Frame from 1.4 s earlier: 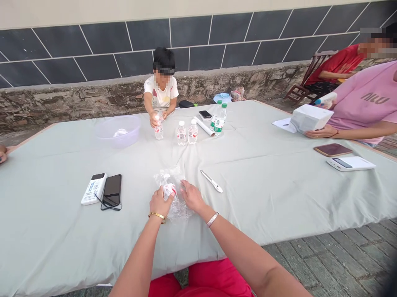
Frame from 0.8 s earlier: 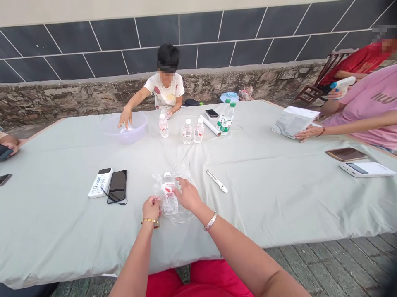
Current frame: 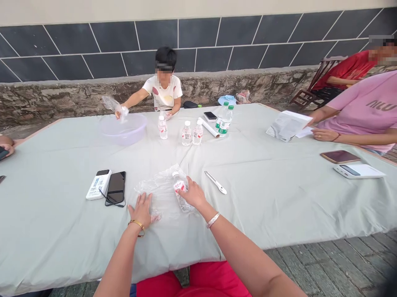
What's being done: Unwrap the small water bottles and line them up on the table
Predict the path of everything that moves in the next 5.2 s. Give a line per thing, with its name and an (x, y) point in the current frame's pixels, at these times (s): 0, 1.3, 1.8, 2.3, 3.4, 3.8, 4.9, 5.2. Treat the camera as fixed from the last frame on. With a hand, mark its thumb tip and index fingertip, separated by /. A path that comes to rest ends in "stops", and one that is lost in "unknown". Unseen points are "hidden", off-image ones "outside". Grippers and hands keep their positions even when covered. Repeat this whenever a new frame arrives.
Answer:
small red-label water bottle: (181, 191) (186, 150) (168, 110) stops
clear plastic wrap sheet: (161, 196) (166, 195) (165, 203) (152, 193) (143, 159) (134, 128) (130, 131) (130, 131)
left hand: (159, 211)/(152, 192) (146, 211)/(146, 216) (157, 207)/(155, 211) (149, 183)/(146, 185) (143, 154)/(141, 153) (125, 124)/(126, 123) (177, 187)/(181, 187) (171, 180)/(176, 180)
right hand: (178, 189)/(186, 178) (182, 159)/(189, 150) (170, 161)/(170, 155) (165, 206)/(165, 208) (175, 181)/(172, 173) (182, 159)/(183, 153) (163, 136)/(171, 132) (160, 141)/(166, 138)

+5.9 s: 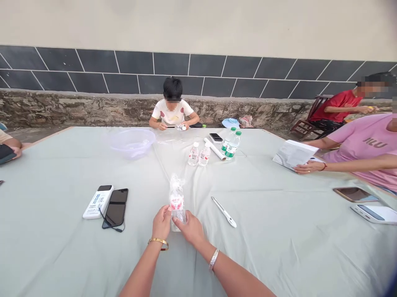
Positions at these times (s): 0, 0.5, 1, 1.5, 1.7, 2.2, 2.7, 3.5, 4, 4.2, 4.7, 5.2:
small red-label water bottle: (177, 206) (170, 214) (168, 213) (166, 213) (172, 214) (181, 214) (186, 218) (191, 219) (190, 214) (186, 218) (170, 217) (170, 214)
clear plastic wrap sheet: (177, 202) (171, 212) (169, 211) (167, 211) (172, 212) (181, 212) (187, 217) (193, 218) (193, 217) (191, 222) (182, 217) (173, 214)
white utility knife: (224, 212) (221, 210) (181, 200) (202, 225) (213, 210) stops
left hand: (169, 206)/(170, 206) (166, 214)/(166, 215) (160, 215)/(163, 216) (159, 214)/(163, 216) (164, 214)/(164, 214) (170, 217)/(170, 212) (184, 219)/(177, 226) (186, 225)/(182, 237) (190, 229)/(179, 215) (178, 226)/(171, 212) (165, 212)/(157, 207) (148, 216)/(151, 216)
right hand: (174, 217)/(180, 219) (222, 212)/(224, 208) (184, 199)/(179, 200) (208, 228)/(202, 227) (216, 213)/(213, 209) (182, 224)/(186, 211) (193, 220)/(187, 214) (203, 206)/(200, 211) (191, 213)/(189, 218) (196, 220)/(191, 218) (189, 215)/(184, 208) (174, 211)/(177, 202)

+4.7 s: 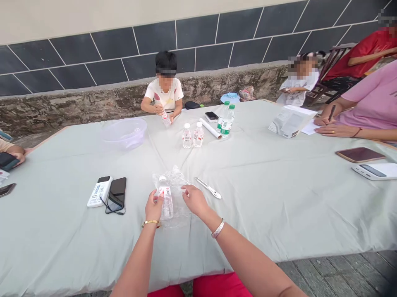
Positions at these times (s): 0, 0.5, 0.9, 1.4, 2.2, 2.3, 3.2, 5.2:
small red-label water bottle: (163, 115) (163, 115) (163, 115) (163, 115) (163, 115) (163, 115) (163, 115) (174, 182)
small red-label water bottle: (165, 198) (162, 196) (169, 191) (181, 187) (178, 147) (177, 146) (164, 116) (164, 116)
clear plastic wrap sheet: (173, 196) (168, 194) (168, 197) (165, 205) (159, 206) (159, 207) (153, 181) (128, 136)
clear plastic wrap sheet: (163, 115) (163, 115) (163, 115) (163, 115) (163, 115) (163, 115) (163, 115) (176, 185)
left hand: (162, 194)/(156, 191) (148, 199)/(151, 199) (161, 206)/(155, 192) (147, 218)/(145, 222) (147, 227)/(151, 227) (147, 228)/(151, 228) (153, 171)/(152, 174) (180, 190)/(176, 193)
right hand: (184, 194)/(180, 189) (169, 192)/(173, 184) (170, 195)/(177, 180) (184, 189)/(184, 188) (178, 157)/(185, 148) (176, 159)/(182, 151) (158, 186)/(154, 184) (213, 190)/(217, 184)

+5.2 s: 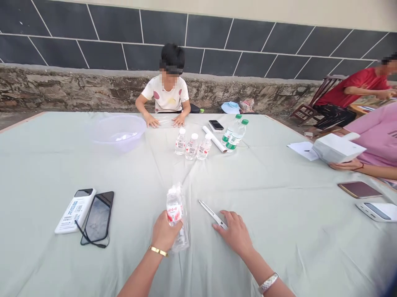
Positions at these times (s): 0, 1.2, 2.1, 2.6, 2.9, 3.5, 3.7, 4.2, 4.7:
small red-label water bottle: (175, 210) (170, 237) (157, 238) (145, 235) (147, 237) (166, 225) (180, 221) (190, 227) (186, 198)
clear plastic wrap sheet: (177, 216) (170, 233) (172, 247) (172, 244) (162, 240) (147, 239) (155, 239) (165, 278) (153, 268)
white utility knife: (213, 214) (224, 230) (224, 235) stops
left hand: (180, 219)/(174, 220) (163, 230)/(160, 221) (150, 237)/(139, 224) (142, 234)/(136, 229) (137, 233)/(138, 232) unknown
right hand: (218, 218)/(222, 210) (215, 225)/(214, 220) (199, 234)/(201, 244) (208, 229)/(202, 222) (168, 238)/(167, 223) (160, 232)/(172, 202) (177, 223)/(186, 204) (188, 231)/(189, 228) (180, 208)/(188, 190)

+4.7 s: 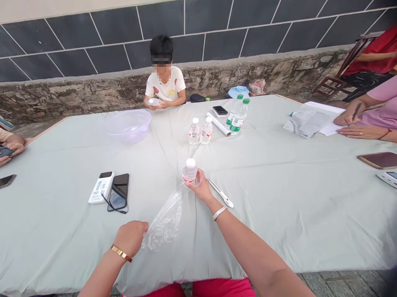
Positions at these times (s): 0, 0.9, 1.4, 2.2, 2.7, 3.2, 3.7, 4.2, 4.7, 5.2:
small red-label water bottle: (190, 173) (191, 167) (191, 167) (185, 134) (182, 131) stops
small red-label water bottle: (156, 102) (156, 102) (156, 102) (156, 102) (156, 102) (156, 102) (166, 123) (173, 177) (190, 202) (187, 203)
clear plastic wrap sheet: (156, 102) (156, 102) (156, 102) (156, 102) (156, 102) (156, 102) (166, 123) (172, 177) (189, 202) (187, 203)
clear plastic wrap sheet: (164, 223) (160, 212) (171, 203) (162, 193) (156, 173) (142, 149) (131, 130) stops
left hand: (134, 232)/(141, 236) (151, 196)/(146, 198) (167, 193)/(165, 194) (162, 188)/(161, 183) (153, 161)/(152, 162) unknown
right hand: (185, 181)/(192, 167) (172, 227)/(170, 226) (180, 203)/(178, 189) (181, 143)/(191, 140) (179, 147)/(183, 143) (169, 145)/(171, 136) (166, 137)/(173, 133) (178, 195)/(181, 185) (181, 200)/(184, 196) (210, 190)/(213, 185)

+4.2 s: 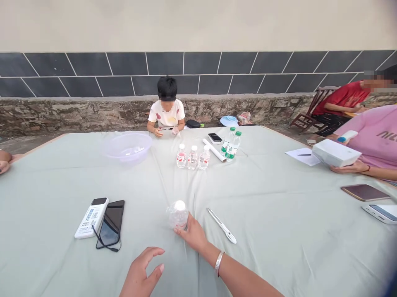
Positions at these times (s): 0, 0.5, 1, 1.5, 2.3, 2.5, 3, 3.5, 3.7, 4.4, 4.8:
small red-label water bottle: (179, 215) (207, 259) (197, 253) (190, 261) (183, 264) (184, 260) (188, 261) (191, 259) (189, 260) outside (150, 257)
clear plastic wrap sheet: (178, 215) (206, 259) (197, 253) (190, 261) (183, 264) (184, 260) (188, 261) (191, 259) (191, 260) (190, 288) (177, 277)
white utility knife: (221, 225) (221, 225) (216, 219) (188, 204) (212, 245) (219, 226) stops
left hand: (165, 264)/(166, 253) (173, 255)/(169, 243) (181, 231)/(176, 227) (179, 231)/(176, 228) (179, 233)/(176, 227) (179, 233)/(176, 227) (185, 232)/(177, 224) (188, 223)/(181, 224) (182, 224)/(180, 231) (179, 237)/(177, 229) (143, 230)/(137, 225)
right hand: (175, 227)/(179, 215) (180, 234)/(182, 229) (209, 221)/(213, 216) (190, 205)/(186, 202) (217, 229)/(212, 228) (222, 219)/(219, 221) (195, 227)/(198, 221) (195, 225)/(199, 232) (193, 223)/(196, 229) (177, 232)/(172, 219) (182, 241)/(180, 230)

